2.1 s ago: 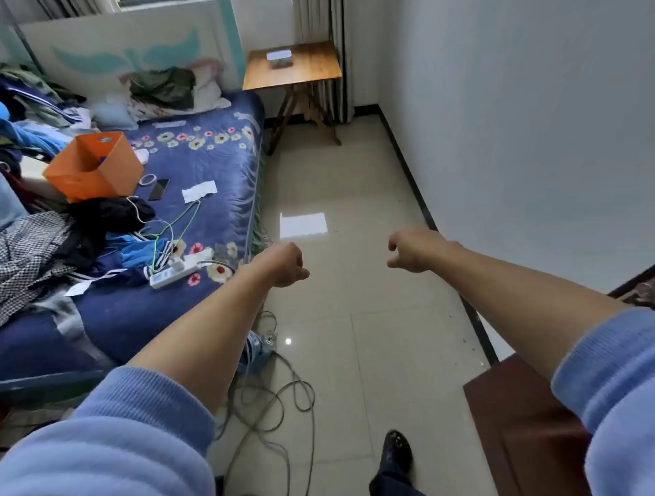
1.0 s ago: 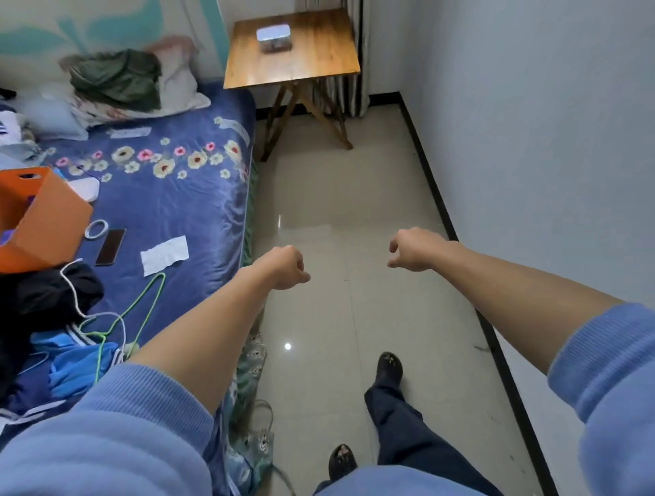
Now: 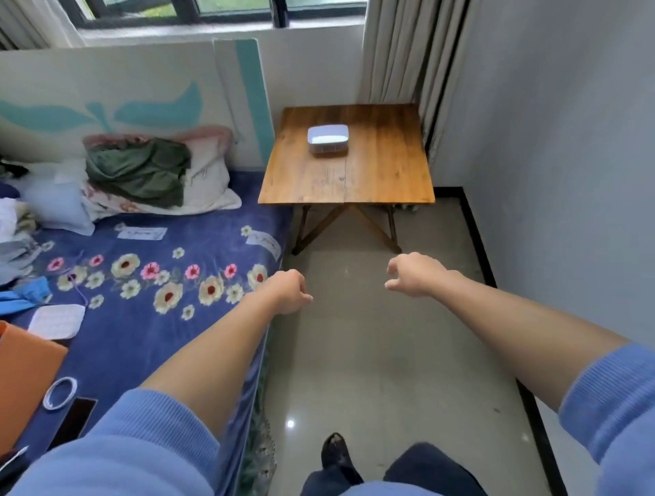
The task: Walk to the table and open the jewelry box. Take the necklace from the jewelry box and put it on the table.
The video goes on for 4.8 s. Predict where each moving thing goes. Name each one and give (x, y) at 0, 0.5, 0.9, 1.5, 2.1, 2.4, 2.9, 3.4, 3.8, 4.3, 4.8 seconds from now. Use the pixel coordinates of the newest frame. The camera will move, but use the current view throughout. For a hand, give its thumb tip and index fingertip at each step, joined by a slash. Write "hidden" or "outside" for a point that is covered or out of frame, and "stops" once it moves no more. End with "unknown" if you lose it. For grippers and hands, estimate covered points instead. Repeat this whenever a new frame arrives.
left hand: (312, 297)/(302, 297) (330, 190)/(323, 193) (311, 162)/(305, 166) (305, 132)/(303, 133) (309, 138)/(310, 142) (306, 131)/(308, 133) (309, 138)/(305, 144) (308, 144)/(309, 148) (309, 144)/(309, 147) (309, 144)/(309, 147) (299, 151)/(300, 155)
right hand: (387, 283)/(391, 276) (385, 182)/(389, 181) (355, 150)/(360, 151) (344, 131)/(348, 132) (342, 137)/(347, 138) (346, 129)/(346, 130) (341, 107)/(343, 109) (344, 124)/(348, 121) (319, 127)/(319, 131) (315, 135)/(315, 138) (319, 135)/(316, 138)

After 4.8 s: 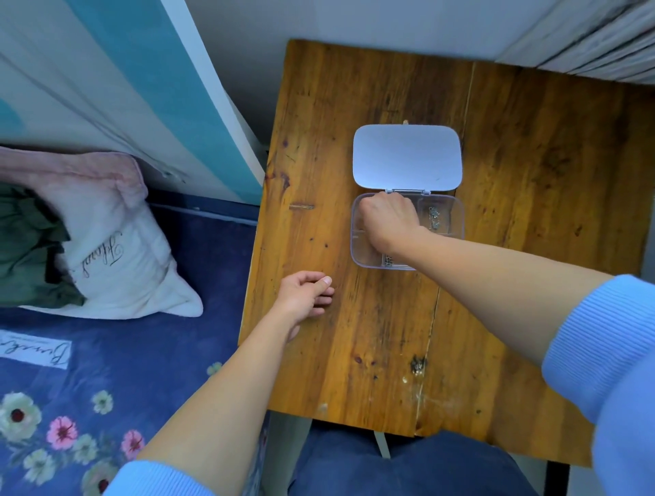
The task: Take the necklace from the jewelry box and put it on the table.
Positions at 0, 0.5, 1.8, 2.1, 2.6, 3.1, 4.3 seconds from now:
gold necklace with red pendant: (376, 223) (382, 227) (394, 343) (411, 364) (409, 366) (393, 355) (324, 311)
left hand: (328, 277)/(327, 275) (327, 278)/(325, 273) (366, 325)/(369, 329) (405, 351)/(390, 339) (392, 353)/(386, 353) (373, 341)/(376, 335) (282, 275)/(284, 274)
right hand: (383, 217)/(373, 215) (405, 223)/(396, 232) (402, 346)/(407, 358) (428, 369)/(429, 368) (429, 374)/(431, 380) (408, 365)/(417, 344) (364, 345)/(370, 348)

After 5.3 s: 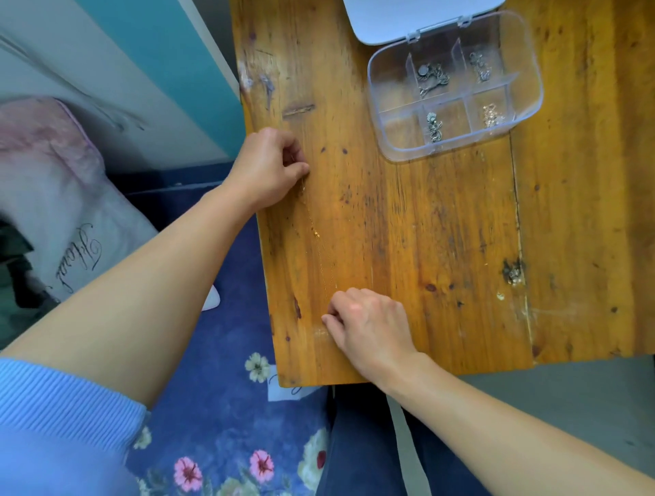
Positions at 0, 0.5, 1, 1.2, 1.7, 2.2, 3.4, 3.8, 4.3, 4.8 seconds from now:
gold necklace with red pendant: (317, 237) (290, 221) (343, 237) stops
silver necklace with small white pendant: (434, 127) (434, 127) (434, 127) (437, 135) (457, 109) (544, 113) (407, 188) (373, 244) (373, 245) (382, 240)
left hand: (309, 162)/(303, 166) (314, 143)/(308, 146) (360, 84)/(348, 105) (378, 90)/(366, 106) (379, 90)/(364, 104) (506, 118)/(504, 99) (327, 147)/(335, 143) (352, 154)/(351, 149) (363, 159)/(361, 154) (381, 104)/(374, 116)
right hand: (322, 310)/(335, 313) (318, 320)/(330, 315) (466, 90)/(471, 92) (431, 108)/(442, 109) (492, 94)/(495, 78) (572, 119)/(581, 112) (482, 245)/(489, 239) (394, 321)/(391, 314) (385, 339)/(383, 325) (495, 85)/(485, 87)

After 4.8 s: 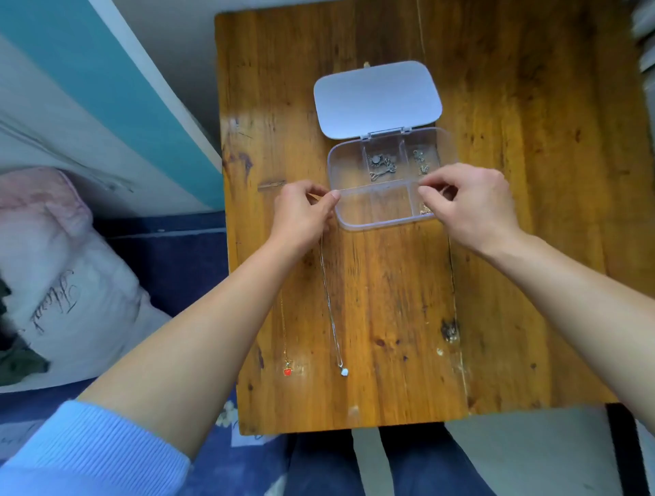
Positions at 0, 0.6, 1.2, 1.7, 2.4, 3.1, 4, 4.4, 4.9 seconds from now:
silver necklace with round white pendant: (382, 166) (376, 177) (420, 186) (454, 215) (433, 206) (383, 286) (366, 305) (368, 311) (368, 311)
rose gold necklace with flower pendant: (425, 210) (425, 210) (425, 210) (425, 210) (425, 210) (425, 210) (425, 210) (425, 210) (434, 198)
left hand: (337, 189)/(331, 198) (335, 189)/(330, 199) (356, 184)/(353, 173) (417, 190)/(418, 195) (364, 152)/(360, 179) (314, 293)/(313, 294) (348, 240)/(347, 235) (345, 231)/(343, 226) (343, 199)/(338, 207)
right hand: (423, 186)/(417, 185) (377, 163)/(385, 164) (460, 209)/(460, 205) (475, 232)/(474, 222) (484, 237)/(481, 228) (461, 270)/(461, 264) (374, 378)/(379, 379) (400, 361)/(404, 359) (440, 181)/(438, 179)

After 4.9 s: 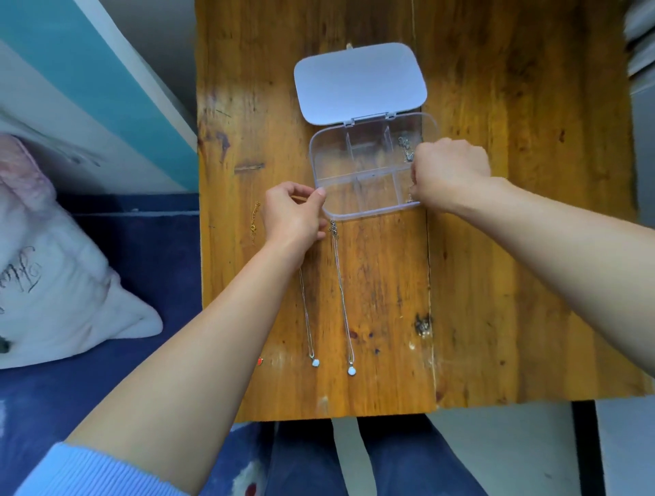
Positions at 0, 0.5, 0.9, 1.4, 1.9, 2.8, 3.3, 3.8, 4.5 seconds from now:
rose gold necklace with flower pendant: (418, 187) (426, 177) (459, 205) (453, 219) (472, 182) (387, 294) (377, 303) stops
left hand: (321, 187)/(316, 195) (317, 169)/(307, 165) (433, 191)/(437, 179) (447, 196)/(428, 197) (427, 135)/(420, 159) (341, 227)/(348, 221) (362, 222)/(357, 224) (363, 204)/(355, 207) (329, 184)/(322, 183)
right hand: (422, 174)/(421, 171) (464, 166)/(450, 166) (476, 230)/(478, 223) (459, 231)/(462, 230) (505, 210)/(503, 202) (414, 366)/(422, 368) (382, 366)/(394, 370) (434, 307)/(441, 301) (404, 119)/(405, 113)

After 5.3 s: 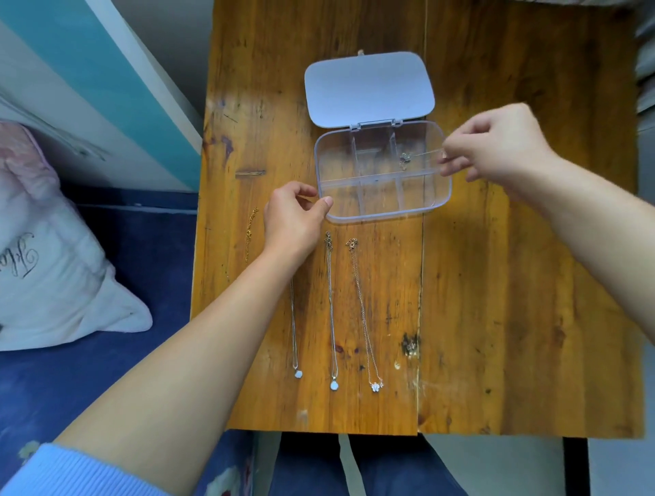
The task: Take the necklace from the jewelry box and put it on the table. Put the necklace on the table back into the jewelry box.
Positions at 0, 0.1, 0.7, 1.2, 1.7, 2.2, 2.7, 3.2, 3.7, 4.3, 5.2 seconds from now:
silver necklace with round white pendant: (332, 310) (332, 310) (332, 310) (332, 310) (332, 310) (332, 310) (332, 310) (332, 310) (332, 310) (332, 310) (330, 281)
thin silver necklace with crystal pendant: (420, 155) (430, 164) (491, 193) (493, 203) (500, 208) (521, 210) (464, 266) (402, 318) (406, 314) (383, 327) (383, 327)
left hand: (331, 196)/(320, 193) (329, 190)/(312, 177) (428, 175)/(430, 165) (439, 164)/(431, 157) (438, 165)/(440, 149) (465, 207)/(454, 205) (406, 184)/(408, 209) (385, 236)/(377, 239) (391, 233)/(375, 235) (250, 253)/(242, 260) (308, 258)/(299, 260)
right hand: (447, 148)/(446, 156) (470, 161)/(464, 167) (517, 210)/(510, 198) (514, 232)/(507, 219) (517, 234)/(508, 222) (563, 222)/(561, 209) (479, 311)/(474, 305) (402, 383)/(398, 389) (401, 372)/(411, 403) (340, 332)/(347, 331) (352, 261)/(355, 278)

